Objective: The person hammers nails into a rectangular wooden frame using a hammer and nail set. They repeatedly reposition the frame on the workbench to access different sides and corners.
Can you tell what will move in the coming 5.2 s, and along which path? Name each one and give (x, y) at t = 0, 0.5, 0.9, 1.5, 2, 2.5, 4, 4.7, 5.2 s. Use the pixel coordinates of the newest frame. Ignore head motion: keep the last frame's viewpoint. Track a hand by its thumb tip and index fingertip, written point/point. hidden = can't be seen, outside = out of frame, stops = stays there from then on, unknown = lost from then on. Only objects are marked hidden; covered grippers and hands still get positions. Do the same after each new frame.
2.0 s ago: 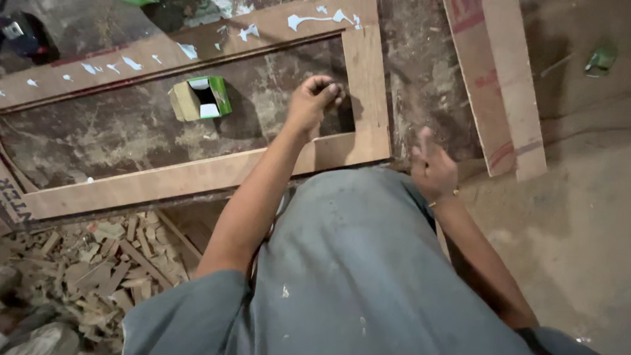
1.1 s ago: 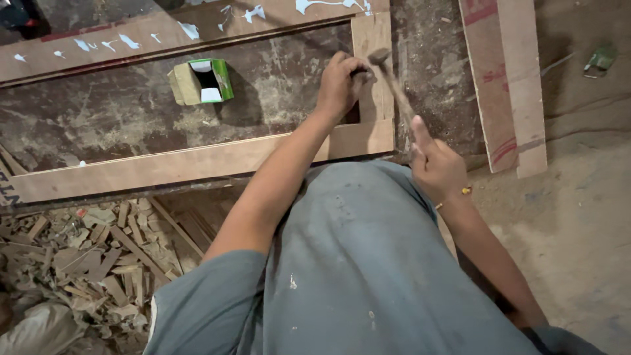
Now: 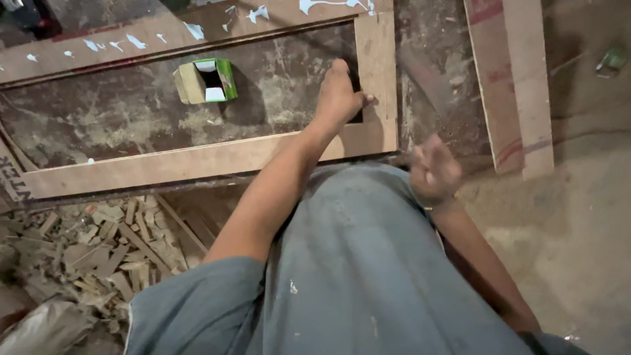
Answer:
wooden-handled hammer: (430, 99) (395, 106) (446, 136) (425, 165) (407, 151) (403, 151) (398, 148) (414, 180) (382, 166)
left hand: (371, 95)/(347, 73) (371, 93)/(343, 70) (340, 82)/(341, 73) (364, 120)/(370, 113) (368, 119)/(375, 111) (333, 105)/(328, 88) (206, 71)/(204, 66) (291, 106)/(288, 98) (330, 122)/(330, 112)
right hand: (418, 146)/(417, 140) (407, 145)/(402, 136) (433, 176)/(452, 151) (427, 192)/(436, 170) (415, 181)/(417, 158) (418, 179)/(413, 158) (409, 169)/(410, 153) (405, 195)/(409, 182) (383, 190)/(393, 171)

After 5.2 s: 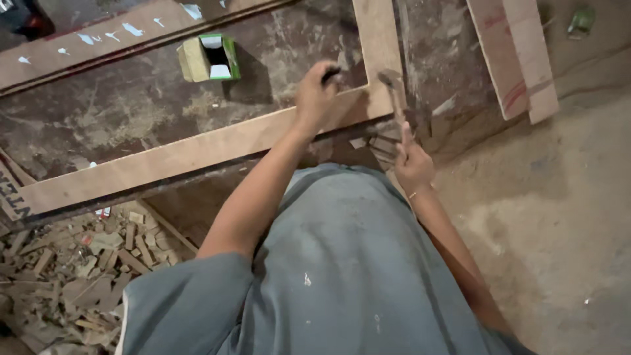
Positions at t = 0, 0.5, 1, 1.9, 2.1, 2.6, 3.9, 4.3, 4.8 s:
wooden-handled hammer: (398, 110) (392, 125) (389, 124) (382, 133) (403, 135) (437, 155) (429, 92) stops
long plywood strip with red print: (497, 54) (497, 54) (497, 54) (497, 54) (497, 54) (497, 54) outside outside outside
left hand: (338, 77)/(337, 67) (367, 84)/(370, 81) (367, 89)/(366, 83) (351, 83)/(353, 69) (349, 81)/(351, 68) (349, 82)/(350, 66) (370, 131)/(375, 114) (250, 93)/(236, 68) (79, 28)/outside
right hand: (399, 145)/(407, 121) (386, 170)/(401, 147) (387, 168)/(398, 144) (393, 166)/(392, 161) (402, 167)/(407, 155) (392, 164)/(406, 147) (504, 83)/(538, 57) (505, 72)/(508, 66) (515, 20)/(521, 29)

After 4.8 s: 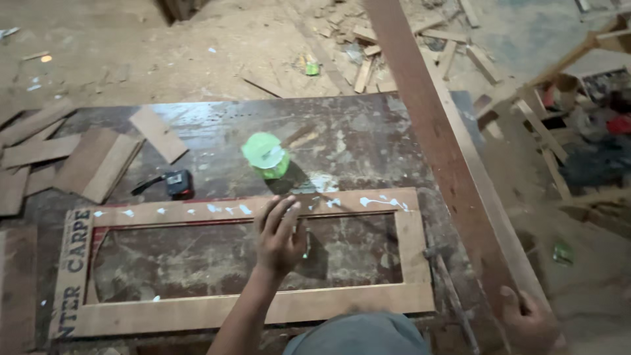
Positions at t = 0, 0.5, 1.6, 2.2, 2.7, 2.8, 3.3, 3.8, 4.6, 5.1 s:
wooden-handled hammer: (452, 294) (452, 294) (452, 294) (452, 294) (452, 294) (452, 294) (452, 294) (452, 294) (452, 294) (453, 313)
long plywood strip with red print: (444, 158) (228, 224) (286, 215) (264, 202) (275, 204) (275, 205) (270, 207) (271, 208) (279, 208) (279, 208)
left hand: (300, 219)/(295, 204) (275, 288)/(257, 253) (260, 211)/(250, 206) (271, 215)/(275, 192) (277, 214)/(281, 190) (276, 214)/(280, 192) (274, 218)/(279, 195) (275, 221)/(279, 196) (297, 247)/(297, 242) (371, 227)/(367, 224)
right hand: (507, 281)/(511, 288) (404, 208)/(409, 213) (407, 204)/(411, 204) (426, 202)/(432, 198) (413, 204)/(420, 195) (413, 210)/(418, 203) (412, 212)/(417, 207) (416, 217)/(424, 213) (425, 222)/(435, 216) (461, 329)/(473, 324)

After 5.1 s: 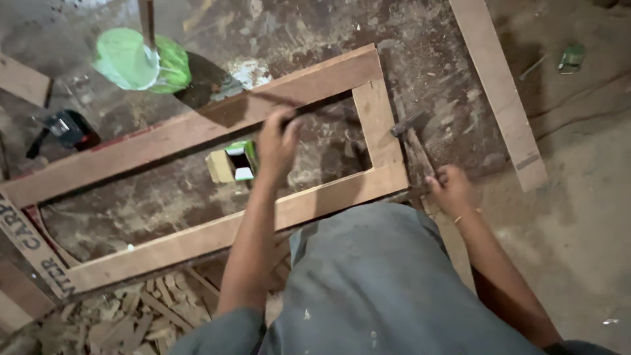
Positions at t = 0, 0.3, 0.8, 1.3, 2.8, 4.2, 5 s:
wooden-handled hammer: (422, 160) (415, 152) (398, 98) (382, 84) (401, 69) (387, 79) (402, 75)
long plywood strip with red print: (197, 128) (201, 126) (204, 116) (201, 116) (205, 112) (199, 112) (208, 99)
left hand: (297, 122)/(292, 119) (348, 71)/(350, 65) (351, 67)/(348, 64) (344, 72)/(346, 61) (342, 72)/(335, 66) (340, 65)/(332, 62) (239, 125)/(238, 128)
right hand: (427, 179)/(439, 169) (423, 181)/(432, 169) (417, 128)/(415, 101) (408, 113)/(399, 84) (419, 101)/(417, 74) (414, 102)/(404, 78) (408, 121)/(414, 88)

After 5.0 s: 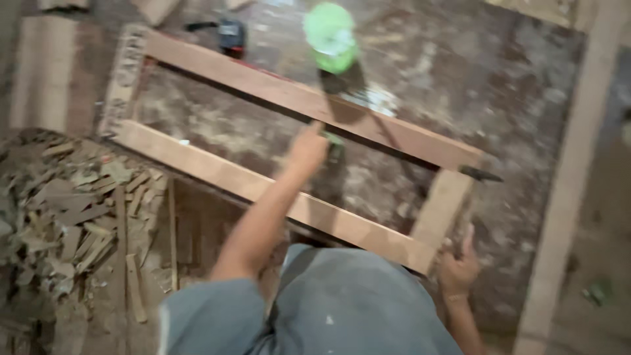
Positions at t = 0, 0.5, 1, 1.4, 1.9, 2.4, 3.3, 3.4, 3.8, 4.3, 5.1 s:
wooden-handled hammer: (467, 209) (381, 196) (228, 133) (167, 126) (117, 78) (113, 57) (122, 56) (121, 56) (112, 48) (131, 60) (105, 51)
left hand: (324, 144)/(321, 145) (313, 151)/(311, 144) (150, 130)/(150, 132) (103, 81)/(106, 76) (129, 51)/(124, 47) (137, 54)/(132, 49) (140, 69)/(135, 47) (138, 68)/(131, 44) (137, 68)/(133, 45) (141, 70)/(138, 51) (120, 50)/(120, 39)
right hand: (447, 244)/(469, 225) (365, 232)/(393, 217) (244, 178)/(254, 152) (187, 161)/(200, 152) (146, 117)/(143, 91) (148, 101)/(132, 71) (155, 101)/(145, 73) (155, 101)/(141, 73) (150, 95)/(129, 64) (163, 105)/(143, 76) (142, 100)/(119, 69)

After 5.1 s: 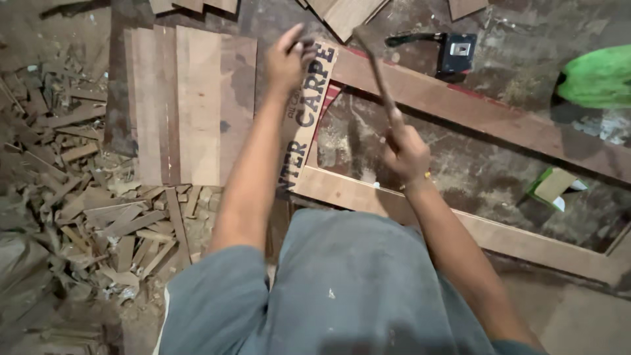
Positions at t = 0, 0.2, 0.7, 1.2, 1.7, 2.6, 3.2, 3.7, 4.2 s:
wooden-handled hammer: (381, 81) (380, 102) (356, 106) (313, 89) (313, 95) (399, 136) (559, 197) stops
left hand: (302, 36)/(302, 16) (308, 56)/(309, 54) (343, 60)/(340, 52) (337, 58)/(336, 45) (315, 58)/(316, 27) (332, 49)/(324, 20) (354, 79)/(349, 74) (453, 90)/(450, 81) (503, 100)/(502, 91)
right hand: (388, 138)/(397, 109) (390, 140)/(392, 107) (392, 149)/(399, 115) (395, 142)/(396, 112) (389, 142)/(388, 112) (403, 156)/(401, 133) (555, 131)/(555, 126) (573, 111)/(570, 111) (466, 102)/(470, 96)

